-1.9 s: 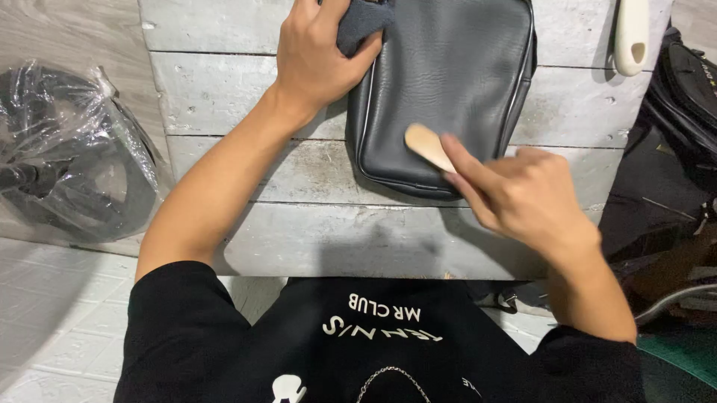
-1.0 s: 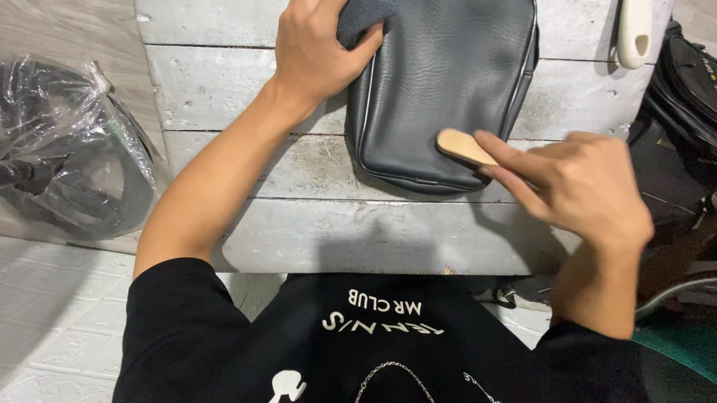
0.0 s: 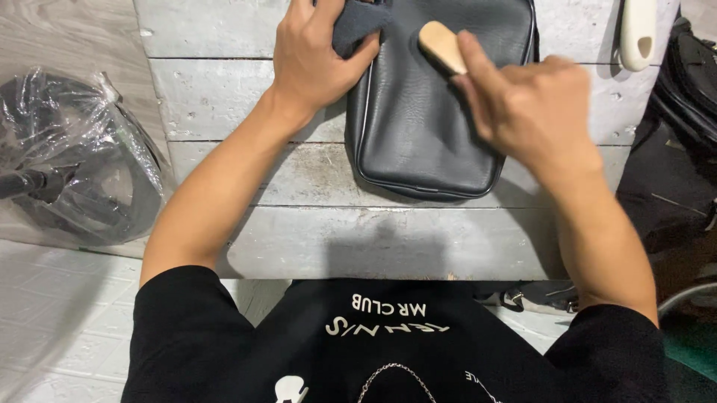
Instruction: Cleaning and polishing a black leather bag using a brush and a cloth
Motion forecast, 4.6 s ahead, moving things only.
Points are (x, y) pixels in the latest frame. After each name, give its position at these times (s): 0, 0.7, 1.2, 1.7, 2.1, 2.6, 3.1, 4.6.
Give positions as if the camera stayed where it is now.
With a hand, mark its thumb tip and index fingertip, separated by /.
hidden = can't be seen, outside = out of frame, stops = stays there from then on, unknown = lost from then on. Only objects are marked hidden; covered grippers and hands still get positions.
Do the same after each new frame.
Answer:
wooden brush: (450, 58) (422, 147) (482, 82) (444, 146) (447, 141) (440, 165) (471, 111) (457, 78)
left hand: (372, 32)/(353, 2) (373, 34)/(353, 10) (372, 31)/(348, 14) (369, 29)/outside (369, 28)/(348, 5) (369, 28)/(348, 6) (372, 29)/(350, 1) (387, 33)/outside
right hand: (457, 79)/(459, 44) (444, 164)/(428, 138) (490, 102)/(498, 63) (464, 159)/(454, 127) (467, 156)/(459, 127) (459, 182)/(448, 150) (479, 133)/(485, 96) (464, 98)/(499, 115)

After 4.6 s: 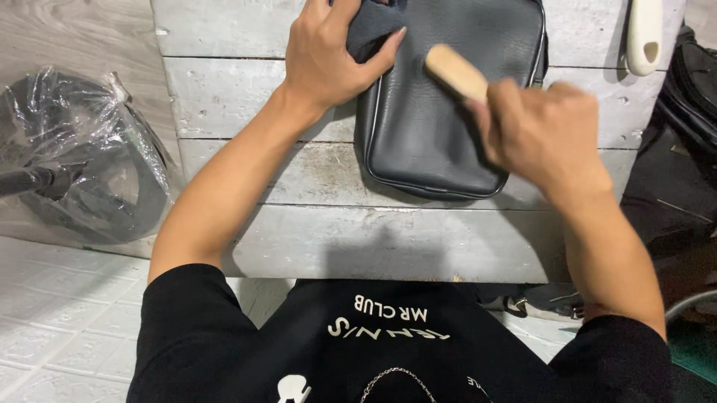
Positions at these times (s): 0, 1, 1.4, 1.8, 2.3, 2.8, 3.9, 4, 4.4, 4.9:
wooden brush: (465, 79) (465, 43) (447, 124) (474, 136) (473, 163) (420, 164) (452, 75) (464, 37) (418, 153) (454, 43)
left hand: (397, 35)/outside (397, 31)/outside (393, 34)/(378, 1) (391, 38)/outside (392, 31)/(369, 2) (387, 31)/(366, 5) (386, 35)/outside stops
right hand: (472, 99)/(507, 117) (467, 59)/(502, 80) (456, 139)/(492, 155) (482, 154)/(520, 171) (486, 182)/(522, 196) (426, 180)/(461, 187) (459, 93)/(501, 109) (465, 53)/(505, 69) (426, 175)/(463, 181) (454, 61)/(496, 77)

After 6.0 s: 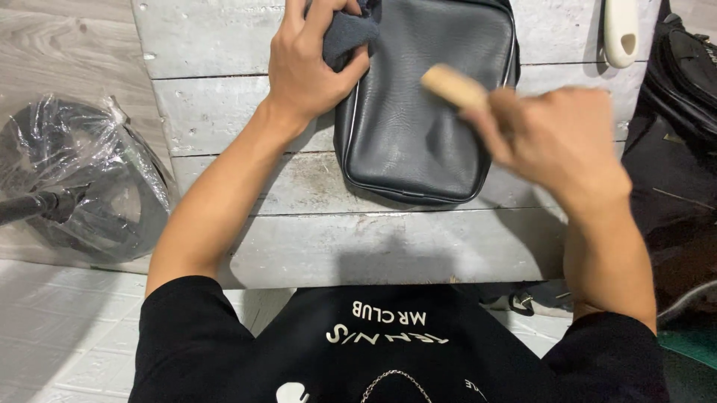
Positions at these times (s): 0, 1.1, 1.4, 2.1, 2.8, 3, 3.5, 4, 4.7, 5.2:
wooden brush: (463, 92) (411, 156) (439, 171) (448, 49) (449, 128) (442, 105) (413, 177) (412, 170) (440, 151) (422, 177)
right hand: (465, 110)/(510, 129) (416, 171)/(454, 179) (451, 187)/(484, 196) (450, 63)/(496, 77) (459, 144)/(489, 158) (449, 120)/(495, 131) (419, 193)/(461, 197) (420, 190)/(462, 189) (451, 167)/(488, 176) (429, 195)/(462, 195)

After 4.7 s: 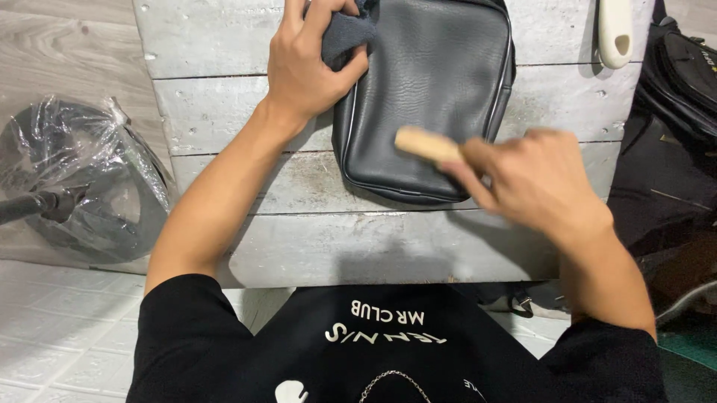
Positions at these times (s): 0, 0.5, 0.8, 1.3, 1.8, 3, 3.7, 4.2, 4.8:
wooden brush: (438, 150) (420, 175) (421, 178) (405, 167) (467, 100) (488, 79) (483, 77) (477, 83) (405, 177)
blue-gray cloth: (348, 32) (349, 35) (350, 35) (349, 36) (349, 36) (415, 124) (410, 100) (369, 59) (363, 56)
left hand: (356, 47)/(351, 13) (357, 47)/(350, 13) (356, 48)/(351, 14) (358, 46)/(350, 14) (357, 46)/(349, 14) (432, 112)/(438, 113) (381, 73)/(412, 65) (352, 59)/(364, 27) (354, 62)/(355, 32)
right hand: (448, 166)/(485, 174) (427, 193)/(460, 193) (427, 195)/(461, 193) (410, 181)/(451, 191) (465, 117)/(502, 142) (487, 100)/(497, 109) (484, 100)/(492, 107) (480, 104)/(494, 108) (417, 194)/(457, 204)

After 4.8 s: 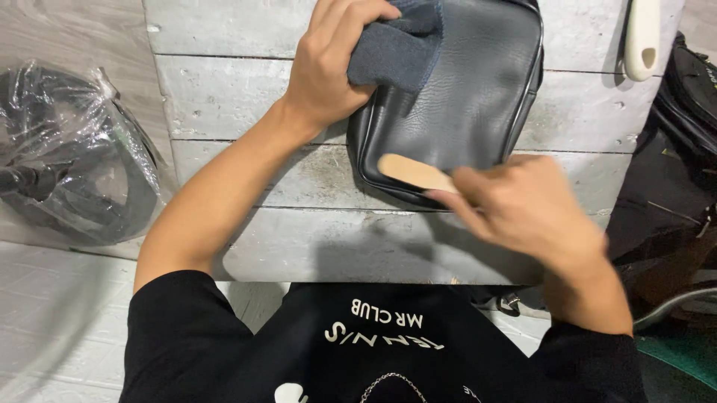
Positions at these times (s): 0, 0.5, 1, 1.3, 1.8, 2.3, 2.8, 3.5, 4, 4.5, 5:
wooden brush: (426, 177) (494, 124) (435, 143) (504, 78) (522, 70) (521, 72) (482, 100) (489, 94) (513, 66) (458, 168) (524, 54)
blue-gray cloth: (397, 47) (400, 46) (401, 39) (423, 115) (457, 150) (467, 171) (385, 25) (382, 32) (424, 115) (411, 45) (446, 162)
left hand: (385, 53)/(391, 19) (393, 49)/(394, 18) (386, 48)/(392, 10) (401, 100)/(438, 88) (443, 142)/(479, 130) (458, 162)/(470, 168) (367, 42)/outside (360, 48)/(367, 10) (396, 151)/(434, 125) (401, 47)/(413, 20) (463, 203)/(468, 176)
right hand: (437, 196)/(477, 208) (495, 140)/(538, 163) (442, 163)/(479, 173) (506, 101)/(532, 122) (524, 95)/(540, 122) (523, 95)/(540, 124) (493, 117)/(505, 96) (509, 117)/(509, 82) (527, 87)/(531, 60) (481, 182)/(462, 154) (540, 75)/(532, 54)

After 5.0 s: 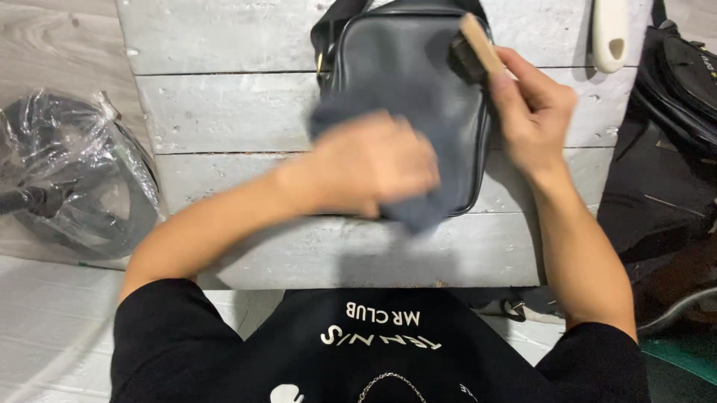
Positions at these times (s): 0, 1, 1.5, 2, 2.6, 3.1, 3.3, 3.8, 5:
black leather bag: (406, 110) (411, 114) (435, 130) (385, 112) (444, 112) (439, 113) (441, 114) (444, 112) (447, 112)
wooden brush: (481, 53) (502, 54) (536, 54) (393, 60) (431, 96) (438, 85) (446, 88) (424, 149) (492, 132)
blue-gray cloth: (398, 162) (259, 51) stops
left hand: (421, 203)/(427, 176) (369, 154)/(370, 63) (383, 132)/(412, 59) (306, 83)/(328, 53) (379, 130)/(381, 54) (370, 137)/(380, 59) (374, 126)/(381, 58) (373, 133)/(382, 55) (380, 132)/(383, 54)
right hand: (498, 72)/(490, 53) (449, 106)/(491, 99) (424, 79)/(499, 96) (400, 81)/(419, 86) (439, 118)/(475, 124) (447, 107)/(484, 123) (451, 106)/(494, 127) (437, 168)/(465, 178) (505, 149)/(536, 167)

